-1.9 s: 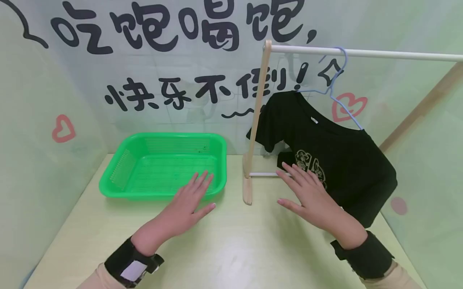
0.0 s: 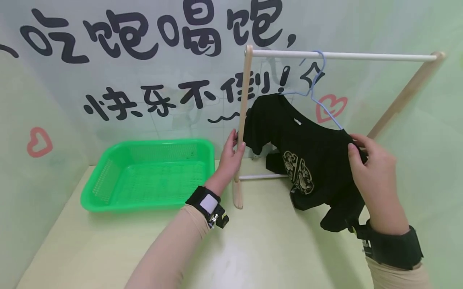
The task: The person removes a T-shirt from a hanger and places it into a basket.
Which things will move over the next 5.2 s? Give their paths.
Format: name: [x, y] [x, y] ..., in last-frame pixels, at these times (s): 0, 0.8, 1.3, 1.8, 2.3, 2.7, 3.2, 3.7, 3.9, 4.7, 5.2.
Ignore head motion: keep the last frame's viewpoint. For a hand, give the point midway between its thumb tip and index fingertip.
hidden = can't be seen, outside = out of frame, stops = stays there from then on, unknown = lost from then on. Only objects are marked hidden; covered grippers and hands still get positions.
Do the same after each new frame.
black T-shirt: [310, 159] [307, 159] [307, 159] [308, 152] [313, 148] [313, 157] [312, 170] [316, 185] [317, 187] [320, 189] [322, 191]
blue wire hanger: [310, 98] [309, 99] [309, 99] [314, 92] [323, 85] [326, 97] [321, 119] [323, 133] [323, 135] [324, 139] [316, 149]
left hand: [237, 135] [238, 133] [238, 133] [237, 133] [238, 132] [238, 132] [238, 131] [238, 132] [238, 132] [246, 138] [257, 142]
right hand: [343, 139] [338, 141] [336, 139] [343, 135] [353, 133] [355, 147] [352, 164] [354, 178] [355, 181] [361, 185] [363, 191]

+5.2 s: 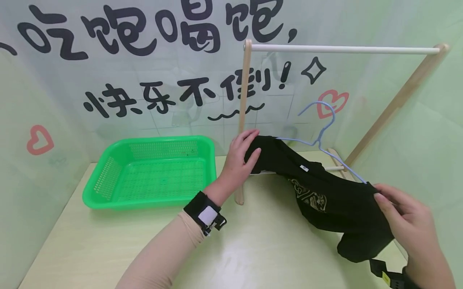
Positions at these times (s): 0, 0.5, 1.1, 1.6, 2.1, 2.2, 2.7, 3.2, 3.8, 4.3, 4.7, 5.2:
black T-shirt: [322, 191] [326, 197] [323, 203] [312, 201] [294, 200] [292, 200] [284, 203] stops
blue wire hanger: [317, 148] [318, 155] [316, 163] [310, 168] [294, 169] [291, 169] [290, 184] [289, 189] [293, 189] [298, 188] [303, 189] [302, 189]
left hand: [256, 140] [258, 145] [255, 161] [249, 176] [238, 187] [235, 190] [235, 202] [236, 207] [233, 205] [228, 203] [224, 202] [223, 203]
right hand: [366, 191] [371, 196] [363, 192] [349, 184] [332, 176] [328, 175] [293, 184] [286, 187] [288, 187] [295, 186] [299, 187] [299, 187]

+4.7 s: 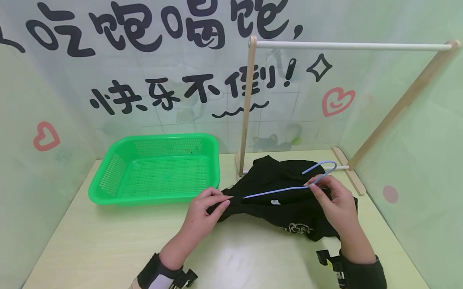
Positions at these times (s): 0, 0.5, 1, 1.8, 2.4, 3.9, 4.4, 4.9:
black T-shirt: [288, 202] [287, 202] [285, 201] [287, 199] [286, 199] [276, 206] stops
blue wire hanger: [307, 186] [307, 186] [309, 186] [314, 182] [324, 182] [314, 180] [302, 185] [294, 191]
left hand: [228, 199] [227, 199] [220, 195] [224, 196] [217, 195] [221, 186] [233, 186] [235, 193]
right hand: [304, 184] [304, 184] [306, 183] [312, 179] [323, 179] [318, 177] unknown

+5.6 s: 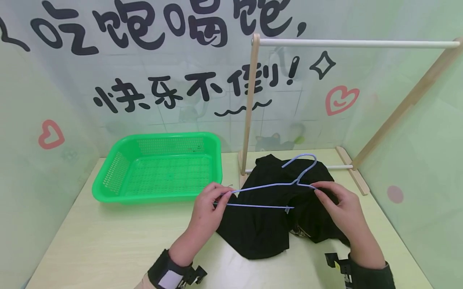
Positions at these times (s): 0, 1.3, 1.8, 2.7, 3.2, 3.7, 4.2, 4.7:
blue wire hanger: [295, 185] [280, 176] [272, 171] [262, 168] [260, 164] [271, 173] [277, 180] [284, 178]
left hand: [230, 191] [216, 184] [207, 180] [199, 179] [198, 179] [206, 182] [212, 184] [223, 182]
right hand: [308, 187] [323, 184] [326, 183] [335, 186] [336, 182] [327, 181] [313, 191] [325, 194]

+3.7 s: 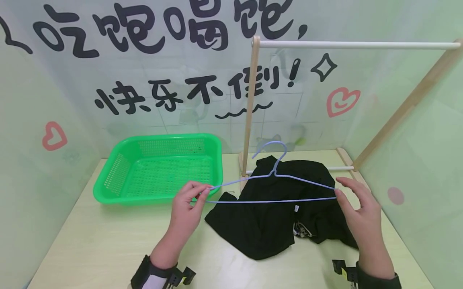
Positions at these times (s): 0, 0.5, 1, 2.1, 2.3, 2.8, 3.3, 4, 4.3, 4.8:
blue wire hanger: [273, 177] [279, 184] [287, 182] [323, 171] [338, 163] [346, 158] [343, 158] [342, 156] [348, 143] [348, 95]
left hand: [209, 187] [214, 189] [225, 186] [238, 146] [238, 141] [241, 131] [245, 122] [247, 126] stops
right hand: [329, 184] [315, 195] [328, 197] [366, 199] [378, 197] [382, 195] [381, 195] [381, 191] [386, 181] [392, 135]

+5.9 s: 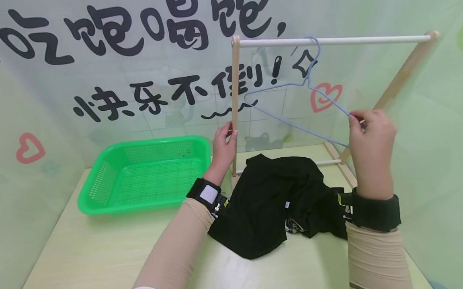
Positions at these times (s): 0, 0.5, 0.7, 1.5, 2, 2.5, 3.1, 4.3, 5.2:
blue wire hanger: [305, 88] [304, 88] [301, 88] [296, 85] stops
left hand: [232, 127] [232, 127] [232, 127] [231, 126] [231, 126] [231, 126] [228, 144] [224, 208] unknown
right hand: [343, 116] [340, 116] [337, 116] [335, 120] [307, 150] [294, 174] [299, 182] [305, 190] [290, 200]

